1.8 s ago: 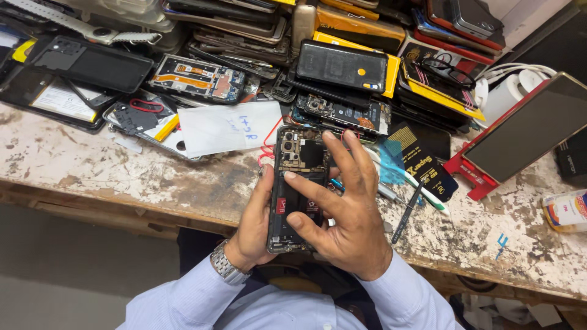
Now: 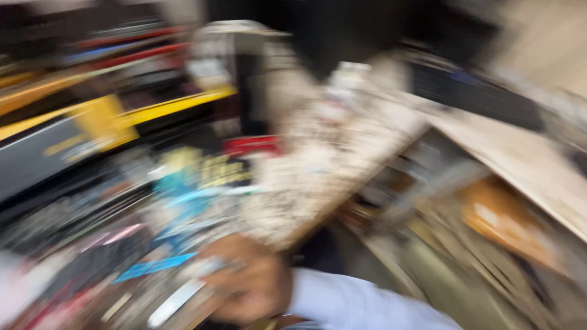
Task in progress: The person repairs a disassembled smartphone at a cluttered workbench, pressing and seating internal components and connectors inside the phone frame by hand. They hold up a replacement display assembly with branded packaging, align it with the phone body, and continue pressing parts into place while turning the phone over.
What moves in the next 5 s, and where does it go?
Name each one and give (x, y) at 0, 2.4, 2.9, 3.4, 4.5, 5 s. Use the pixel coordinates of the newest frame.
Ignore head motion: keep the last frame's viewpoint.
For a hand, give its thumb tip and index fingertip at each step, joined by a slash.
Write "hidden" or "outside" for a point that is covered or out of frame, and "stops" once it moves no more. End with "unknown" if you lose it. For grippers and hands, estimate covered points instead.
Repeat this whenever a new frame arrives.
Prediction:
black smartphone with exposed internals: hidden outside (43, 278) (85, 232) outside outside

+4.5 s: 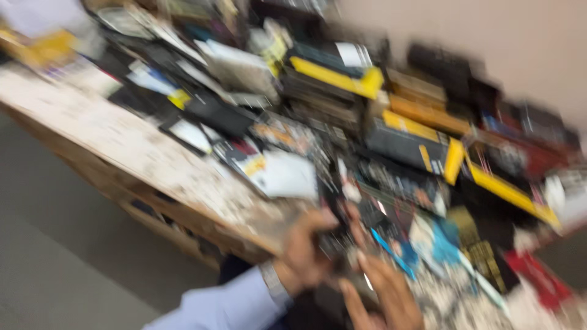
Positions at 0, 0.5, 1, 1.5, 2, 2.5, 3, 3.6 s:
black smartphone with exposed internals: (334, 213) (308, 212) (311, 210) (306, 202) (298, 198) (308, 209) stops
left hand: (330, 216)/(353, 209) (289, 201)/(336, 191) (291, 199)/(340, 193) (285, 191)/(334, 188) (265, 187)/(326, 184) (277, 195)/(327, 191) (283, 188)/(328, 188) (279, 186)/(326, 183)
right hand: (347, 280)/(362, 258) (341, 285)/(349, 271) (333, 268)/(342, 254) (319, 258)/(317, 241) (293, 255)/(298, 226) (312, 221)/(316, 194) (309, 212)/(317, 184) (312, 219)/(321, 191)

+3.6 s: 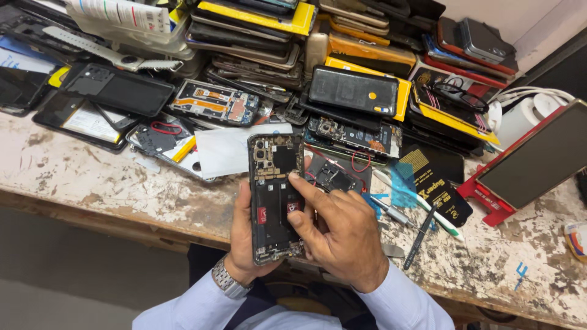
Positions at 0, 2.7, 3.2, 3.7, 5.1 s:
black smartphone with exposed internals: (277, 198) (294, 197) (297, 196) (283, 198) (283, 205)
left hand: (238, 180)/(296, 162) (253, 184)/(321, 159) (257, 183)/(324, 159) (245, 183)/(314, 163) (247, 188)/(314, 172)

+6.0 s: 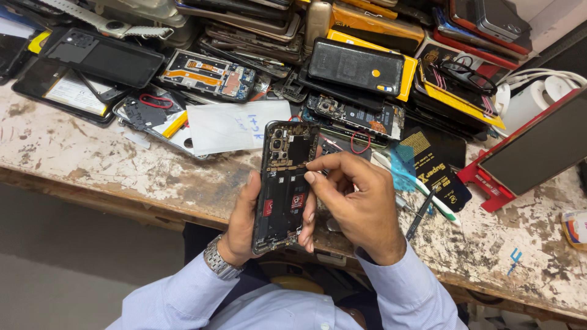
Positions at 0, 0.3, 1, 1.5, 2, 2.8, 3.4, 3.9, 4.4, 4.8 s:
left hand: (246, 170)/(311, 183) (247, 165)/(321, 160) (242, 161)/(314, 172) (244, 166)/(306, 172) (258, 165)/(309, 189) (273, 173)/(315, 197) (274, 172)/(317, 202) (276, 168)/(317, 207) (270, 170)/(317, 193) (274, 170)/(316, 179)
right hand: (310, 175)/(309, 170) (322, 176)/(325, 166) (307, 170)/(315, 141) (301, 190)/(292, 167) (289, 175)/(288, 161) (307, 183)/(309, 169) (305, 191)/(301, 171) (309, 189)/(297, 164) (304, 190)/(298, 170) (306, 187)/(296, 164)

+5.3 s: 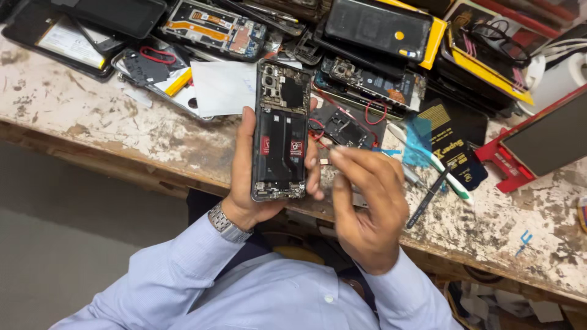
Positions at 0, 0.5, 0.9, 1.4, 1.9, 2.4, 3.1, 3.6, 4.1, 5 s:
black smartphone with exposed internals: (281, 130) (279, 135) (275, 137) (277, 140) (279, 138) (279, 135) (274, 133) (262, 120) (240, 95) (254, 114)
left hand: (242, 111)/(315, 113) (241, 117)/(313, 110) (234, 114)/(307, 103) (236, 117)/(310, 106) (239, 116)/(309, 110) (240, 112)/(310, 105) (235, 109)/(306, 105) (236, 103)/(293, 91) (215, 85)/(271, 70) (227, 102)/(287, 83)
right hand: (335, 175)/(334, 157) (302, 211)/(307, 195) (284, 207)/(289, 187) (299, 191)/(303, 184) (309, 189)/(313, 180) (311, 184)/(315, 176) (316, 187)/(308, 183) (288, 184)/(291, 172) (268, 160)/(267, 147) (287, 168)/(288, 161)

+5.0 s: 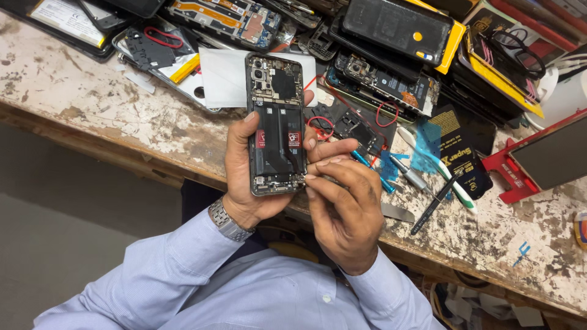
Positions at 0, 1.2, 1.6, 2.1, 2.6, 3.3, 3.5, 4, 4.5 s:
black smartphone with exposed internals: (275, 125) (286, 132) (324, 182) (392, 211) (406, 231) (413, 230) (419, 231) (422, 231) (419, 225)
left hand: (249, 110)/(313, 93) (263, 117)/(322, 95) (300, 162)/(351, 170) (400, 275)/(378, 157) (416, 304)/(398, 174) (425, 302)/(411, 173) (432, 306)/(414, 172) (439, 302)/(417, 170) (437, 293)/(415, 167)
right hand: (306, 184)/(310, 179) (322, 198)/(328, 187) (356, 206)/(363, 170) (409, 246)/(405, 200) (418, 263)/(416, 220) (424, 262)/(420, 217) (431, 266)/(427, 218) (434, 263)/(428, 218) (428, 256)/(423, 216)

